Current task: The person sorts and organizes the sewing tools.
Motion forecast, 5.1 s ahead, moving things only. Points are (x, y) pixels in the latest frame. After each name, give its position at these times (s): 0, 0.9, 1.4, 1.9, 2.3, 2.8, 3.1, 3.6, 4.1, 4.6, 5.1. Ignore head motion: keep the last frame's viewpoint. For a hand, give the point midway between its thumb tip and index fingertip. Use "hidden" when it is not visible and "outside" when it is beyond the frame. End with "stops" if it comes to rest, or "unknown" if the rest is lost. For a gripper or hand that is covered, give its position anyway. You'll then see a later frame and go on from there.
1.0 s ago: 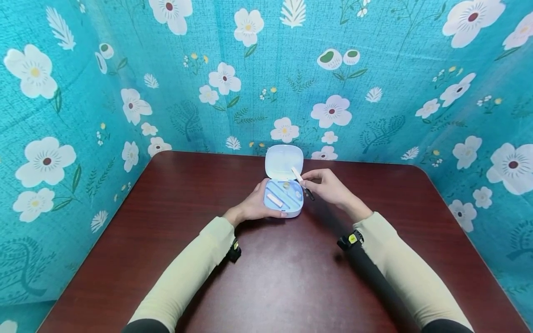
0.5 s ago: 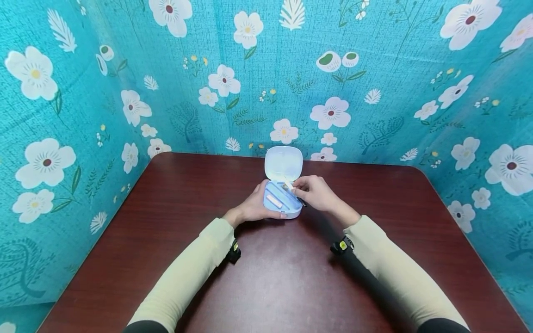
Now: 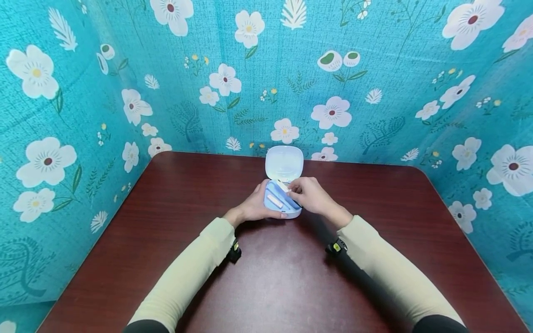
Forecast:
left hand: (284, 198) (284, 198) (284, 198) (284, 198) (284, 199) (284, 198) (283, 194) (270, 171) (273, 160) stops
right hand: (292, 192) (285, 194) (286, 196) (285, 193) (285, 193) (287, 194) (300, 185) (310, 162) (306, 159) (305, 160) (305, 163)

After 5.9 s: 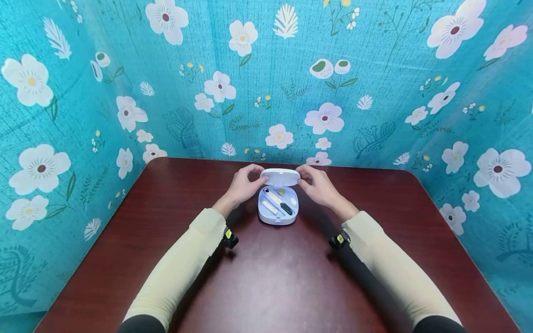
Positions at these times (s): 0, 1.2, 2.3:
left hand: (271, 174) (277, 187) (277, 201)
right hand: (301, 177) (299, 190) (293, 201)

